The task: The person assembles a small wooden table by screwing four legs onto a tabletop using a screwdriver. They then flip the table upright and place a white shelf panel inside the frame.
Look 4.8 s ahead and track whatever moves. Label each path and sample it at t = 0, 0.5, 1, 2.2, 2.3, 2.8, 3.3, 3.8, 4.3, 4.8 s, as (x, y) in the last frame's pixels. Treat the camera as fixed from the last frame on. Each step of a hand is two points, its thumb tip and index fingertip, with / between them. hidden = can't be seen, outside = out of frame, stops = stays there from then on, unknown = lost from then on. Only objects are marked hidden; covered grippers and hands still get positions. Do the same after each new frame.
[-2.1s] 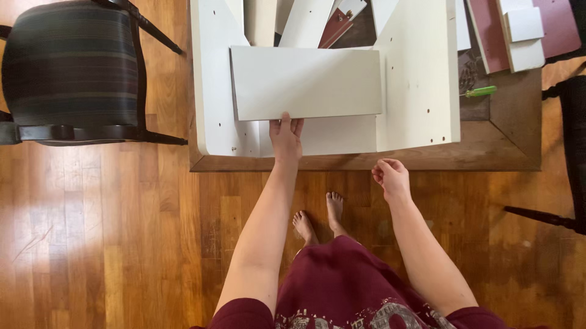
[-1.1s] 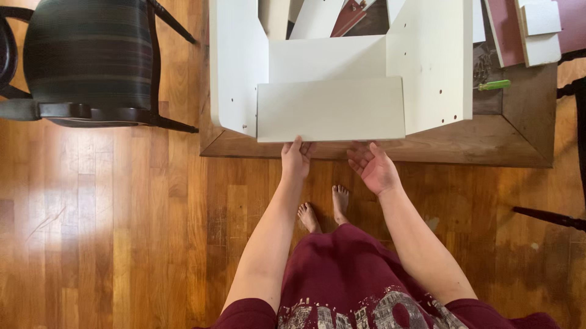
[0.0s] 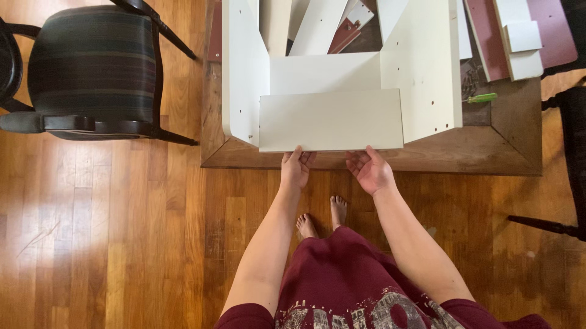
small white shelf panel: (331, 121) (330, 129) (335, 136) (344, 175) (363, 176) (483, 155) (485, 130) (480, 117) (480, 128) (480, 128)
black-handled screwdriver: hidden hidden hidden hidden hidden (445, 105) (445, 105) (442, 106) (444, 105) (420, 162)
left hand: (298, 147)/(299, 142) (299, 149)/(301, 146) (304, 152)/(304, 148) (301, 178)/(301, 176) (302, 181)/(293, 177) (390, 183)/(391, 177) (398, 165)/(396, 161) (396, 164)/(383, 154) (399, 158)/(389, 150) (335, 174)/(335, 173)
right hand: (369, 146)/(360, 146) (371, 150)/(363, 148) (367, 151)/(358, 149) (363, 191)/(358, 187) (381, 193)/(374, 190) (476, 184)/(468, 177) (461, 171)/(455, 173) (437, 119)/(433, 111) (439, 116)/(436, 110) (398, 173)/(400, 168)

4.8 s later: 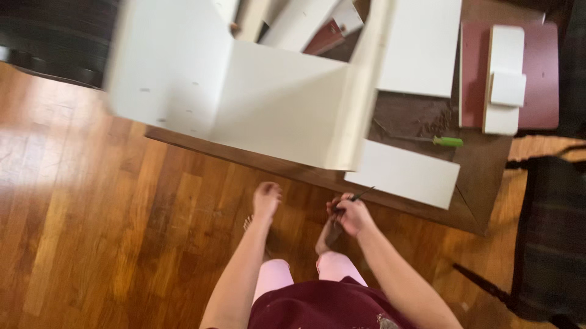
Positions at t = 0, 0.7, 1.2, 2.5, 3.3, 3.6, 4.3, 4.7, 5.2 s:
white table frame with red base and wooden legs: (279, 102) (290, 123) (298, 116) (312, 132) (309, 148) (304, 150) (308, 145) (301, 140) (293, 146)
black-handled screwdriver: (352, 199) (370, 232) (363, 217) (388, 181) (378, 165) (367, 162) (371, 158) (326, 154) (279, 156)
left hand: (277, 186)/(278, 185) (203, 134)/(190, 111) (218, 139)/(218, 128) (229, 141)/(230, 122) (225, 126)/(230, 116) (230, 122)/(235, 118) (220, 144)/(229, 129) (237, 152)/(237, 146) (233, 163)/(227, 153)
right hand: (338, 203)/(341, 198) (379, 196)/(404, 196) (371, 191)/(410, 185) (377, 176)/(377, 182) (370, 166)/(373, 174) (360, 164)/(362, 168) (369, 154)/(371, 161) (336, 151)/(342, 156) (295, 159)/(305, 157)

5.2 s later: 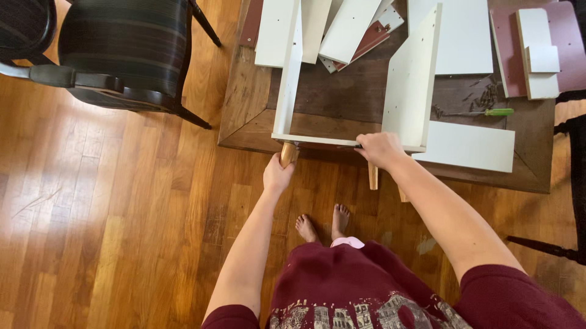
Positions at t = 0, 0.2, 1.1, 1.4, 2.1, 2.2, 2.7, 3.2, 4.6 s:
white table frame with red base and wooden legs: (343, 141) (345, 144) (346, 143) (342, 142) (345, 152) (344, 155) (350, 145) (357, 137) (332, 105)
black-handled screwdriver: (355, 146) (359, 148) (357, 147) (347, 148) (367, 158) (364, 158) (388, 121) (402, 69) (411, 126)
left hand: (294, 162)/(284, 155) (296, 164)/(285, 157) (296, 162)/(284, 156) (280, 151)/(269, 143) (297, 165)/(304, 139) (297, 158)/(304, 141) (295, 114)/(301, 106) (299, 81)/(303, 80) (319, 168)/(354, 157)
right hand: (357, 150)/(365, 147) (360, 152)/(366, 147) (357, 150)/(360, 141) (351, 150)/(346, 135) (372, 163)/(372, 157) (371, 162)/(372, 157) (384, 129)/(387, 120) (395, 82)/(397, 86) (399, 126)/(397, 117)

